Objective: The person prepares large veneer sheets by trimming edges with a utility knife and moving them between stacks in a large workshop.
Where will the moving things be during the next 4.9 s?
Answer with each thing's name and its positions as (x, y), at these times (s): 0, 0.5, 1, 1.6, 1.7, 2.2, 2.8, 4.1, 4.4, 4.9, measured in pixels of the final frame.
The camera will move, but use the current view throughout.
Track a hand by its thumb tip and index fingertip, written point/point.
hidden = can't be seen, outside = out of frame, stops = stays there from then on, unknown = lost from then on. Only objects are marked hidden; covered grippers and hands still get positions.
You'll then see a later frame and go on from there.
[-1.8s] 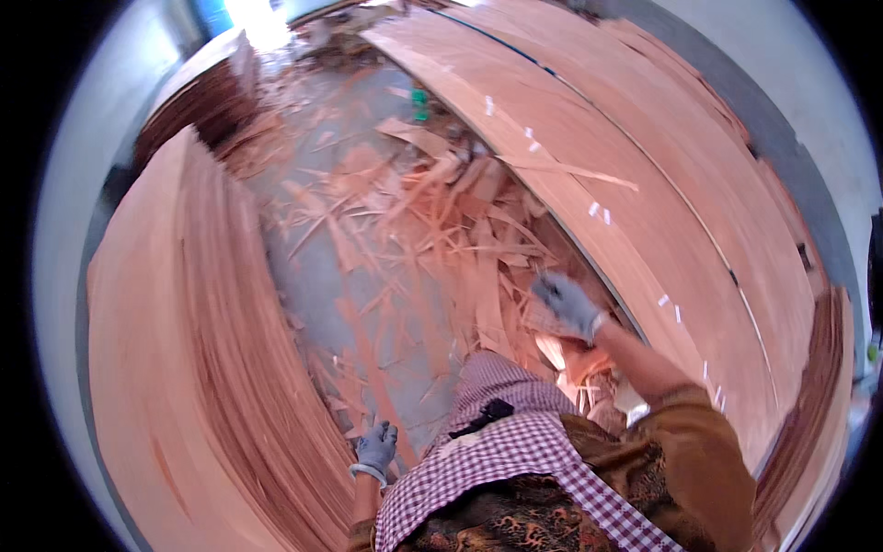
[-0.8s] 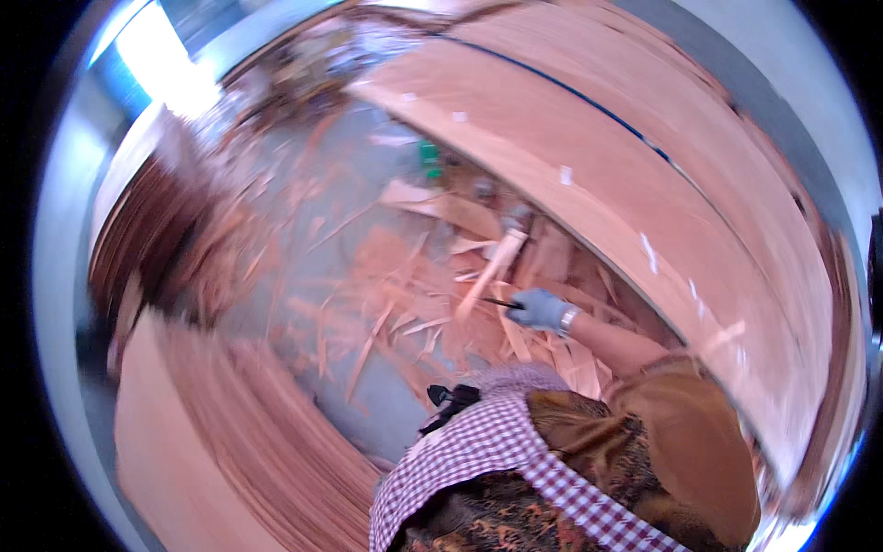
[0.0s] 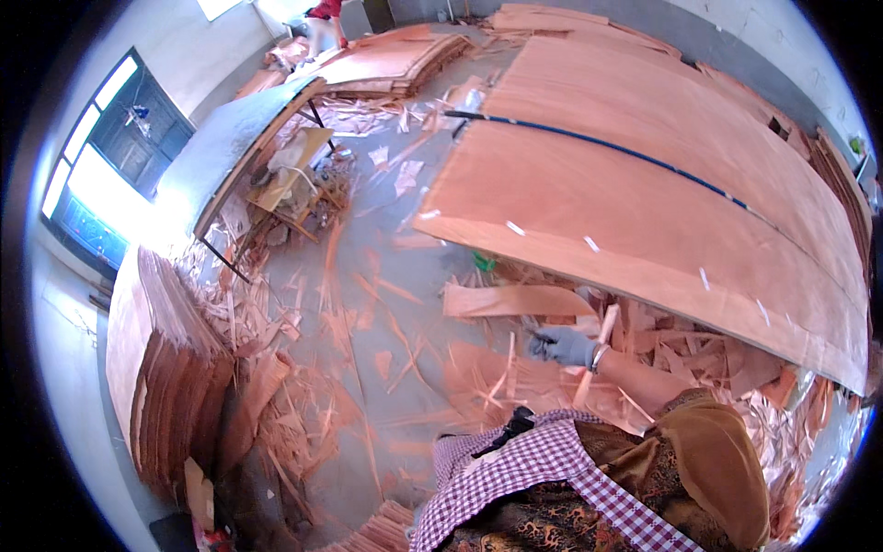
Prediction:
black utility knife: (542, 338) (525, 220) (544, 218) (491, 132) (489, 132) (501, 140) hidden (462, 125) (447, 133) (390, 132)
long blue rod: (711, 188) (711, 188) (711, 188) (557, 101) (541, 109) (567, 94) (588, 88) (593, 110) (593, 113) (543, 110)
large taped veneer sheet: (662, 179) (662, 179) (662, 179) (662, 179) (662, 179) (662, 179) (572, 58) (590, 79) (597, 65) (605, 104)
left hand: (424, 495)/(429, 485) (316, 412)/(320, 414) (335, 252)/(344, 250) (312, 244)/(314, 247) (318, 210)/(321, 213) (417, 112)/(421, 115) (519, 49)/(523, 49) (544, 46)/(543, 46) (549, 44)/(548, 43) (541, 84)/(546, 84)
right hand: (538, 346)/(535, 347) (515, 227)/(531, 234) (532, 223)/(538, 231) (484, 133)/(491, 129) (483, 131)/(491, 127) (498, 132)/(513, 138) (498, 126)/(513, 140) (462, 122)/(463, 131) (449, 128)/(449, 137) (397, 127)/(397, 134)

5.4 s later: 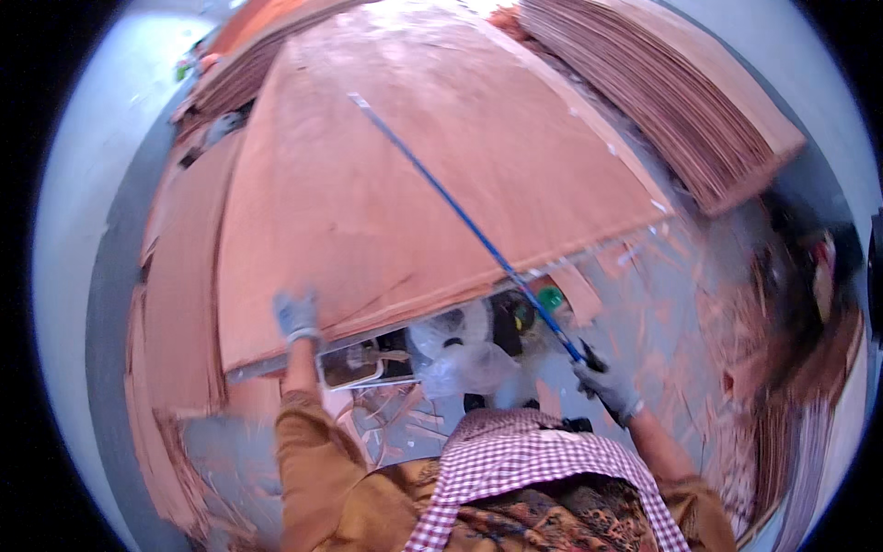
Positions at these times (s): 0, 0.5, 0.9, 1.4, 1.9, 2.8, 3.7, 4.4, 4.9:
black utility knife: (592, 357) (562, 325) (643, 270) (671, 259) (623, 259) (529, 258) (675, 225) (692, 272) (765, 275)
long blue rod: (448, 200) (431, 181) (511, 102) (536, 91) (473, 121) (411, 162) (341, 217) (370, 170) (370, 170)
large taped veneer sheet: (441, 159) (463, 145) (506, 100) (516, 153) (477, 130) (516, 137) (516, 137) (553, 133) (561, 116)
white tape strip: hidden hidden hidden hidden hidden hidden hidden (679, 277) (749, 278)
left hand: (322, 289)/(303, 289) (314, 196)/(321, 197) (282, 29)/(291, 10) (405, 333)/(408, 331) (405, 263)/(405, 263) (496, 269)/(513, 269) (435, 382)/(434, 385) (503, 267)/(493, 255) (602, 177)/(582, 166)
right hand: (582, 367)/(581, 370) (549, 341)/(553, 341) (626, 280)/(622, 274) (659, 267)/(652, 267) (615, 269)/(615, 277) (535, 265)/(532, 268) (663, 236)/(665, 243) (686, 279)/(682, 280) (762, 284)/(756, 280)

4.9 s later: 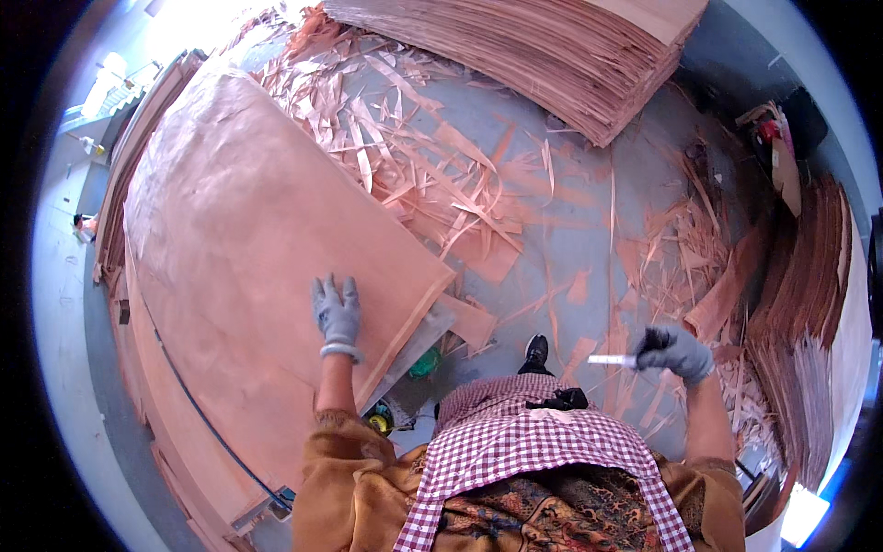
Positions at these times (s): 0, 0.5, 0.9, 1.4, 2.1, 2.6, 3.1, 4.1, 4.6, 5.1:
black utility knife: (648, 342) (587, 183) (548, 117) (508, 170) (469, 78) outside (268, 54) (258, 70) (314, 46) (246, 81)
large taped veneer sheet: (269, 241) (282, 200) (276, 181) (326, 224) (278, 127) (226, 121) (202, 91) (198, 132) (222, 114) (212, 131)
long tapered veneer strip: hidden (464, 142) (464, 142) (469, 141) (433, 97) (399, 16) (294, 75) (284, 92) (316, 59) (266, 100)
left hand: (348, 285)/(326, 278) (352, 284)/(317, 274) (293, 240)/(271, 244) (270, 226)/(253, 237) (302, 229)/(276, 230) (329, 211)/(300, 217) (287, 107)/(262, 123) (286, 120)/(272, 125) (334, 100)/(320, 110) (248, 132)/(233, 147)
right hand: (639, 366)/(630, 355) (633, 296)/(616, 284) (546, 126)/(551, 136) (505, 181)/(504, 184) (469, 83)/(465, 86) outside (267, 53)/(270, 54) (249, 79)/(252, 78) (309, 53)/(314, 51) (236, 85)/(243, 85)

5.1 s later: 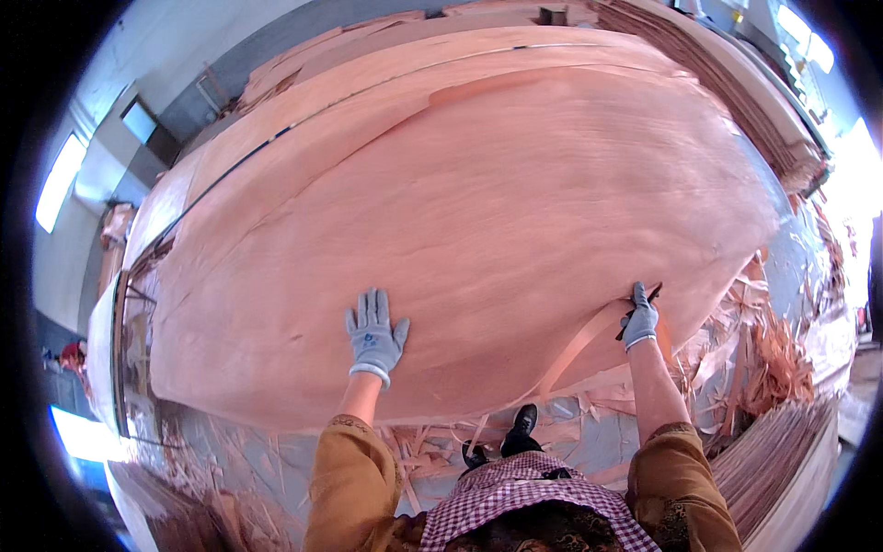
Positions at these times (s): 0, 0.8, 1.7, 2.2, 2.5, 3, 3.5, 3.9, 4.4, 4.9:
black utility knife: (640, 309) (650, 401) (777, 211) (685, 117) (760, 73) (639, 75) (606, 167) (624, 168) (610, 211) (606, 200)
large taped veneer sheet: (469, 241) (494, 274) (493, 278) (455, 272) (477, 245) (471, 236) (437, 252) (454, 249) (415, 255) (398, 274)
long tapered veneer strip: (596, 328) (626, 411) (727, 318) (575, 91) (681, 95) (614, 87) (565, 149) (578, 141) (565, 157) (566, 142)
left hand: (403, 322)/(380, 293) (443, 317)/(422, 287) (456, 339)/(439, 315) (353, 282)/(332, 257) (346, 261)/(332, 226) (342, 248)/(336, 211) (300, 217)/(299, 189) (322, 203)/(323, 168) (326, 287)/(312, 288) (245, 266)/(221, 275)
right hand: (642, 284)/(637, 300) (645, 383)/(646, 390) (776, 231)/(780, 215) (689, 135)/(680, 101) (767, 76)/(752, 57) (635, 88)/(633, 86) (599, 173)/(600, 174) (614, 173)/(615, 173) (598, 214)/(596, 203) (598, 204)/(592, 200)

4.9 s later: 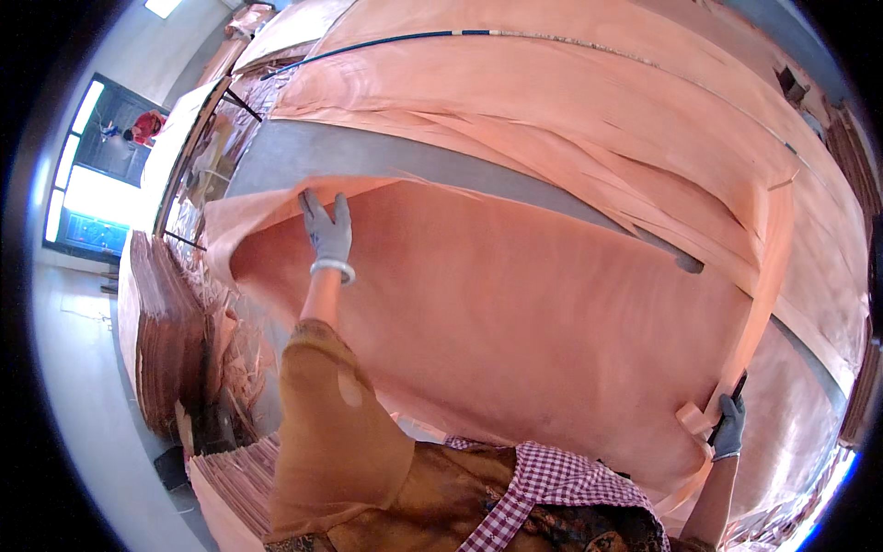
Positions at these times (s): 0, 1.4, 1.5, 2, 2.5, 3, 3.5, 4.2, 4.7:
black utility knife: (733, 400) (735, 409) (739, 416) (755, 431) (715, 478) (778, 348) (755, 351) (796, 317) (606, 227)
large taped veneer sheet: (517, 317) (582, 358) (578, 363) (609, 366) stops
long tapered veneer strip: (759, 310) (744, 360) (751, 363) (756, 389) (731, 395) (698, 309) (675, 308) (672, 289) (682, 289)
left hand: (341, 197)/(308, 189) (474, 384)/(468, 339) (471, 385)/(465, 341) (582, 373)/(572, 361) (727, 276)/(724, 276) (581, 268)/(586, 275) (566, 297)/(570, 258) (583, 270)/(586, 244) (588, 265)/(582, 228)
right hand: (725, 399)/(725, 382) (727, 404)/(727, 406) (731, 412)/(730, 412) (739, 446)/(738, 431) (700, 490)/(706, 464) (762, 365)/(761, 364) (746, 363)/(747, 361) (785, 325)/(786, 323) (618, 254)/(622, 258)

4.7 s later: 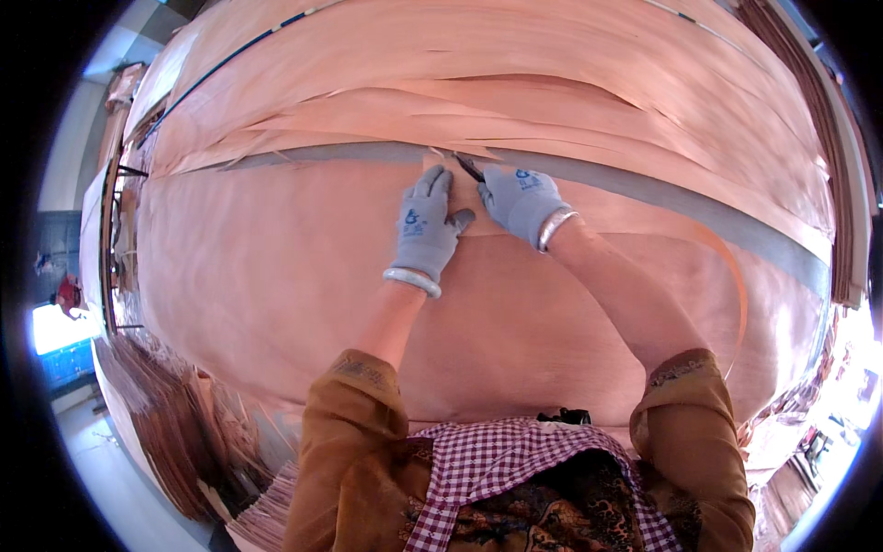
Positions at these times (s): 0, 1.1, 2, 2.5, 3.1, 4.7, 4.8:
black utility knife: (469, 168) (614, 215) (707, 402) (679, 422) (595, 456) (619, 214) (610, 210)
long tapered veneer strip: (586, 207) (571, 211) (646, 339) hidden hidden hidden hidden
left hand: (465, 215)/(445, 178) (450, 215)/(462, 181) (464, 191)/(458, 183) (453, 190)/(451, 177) (510, 234)/(513, 215) (578, 220)/(593, 199) (561, 210)/(577, 185)
right hand: (491, 193)/(501, 195) (645, 221)/(640, 217) (709, 421)/(712, 418) (669, 456)/(672, 434) (596, 476)/(588, 462) (606, 239)/(600, 235) (601, 236)/(595, 230)

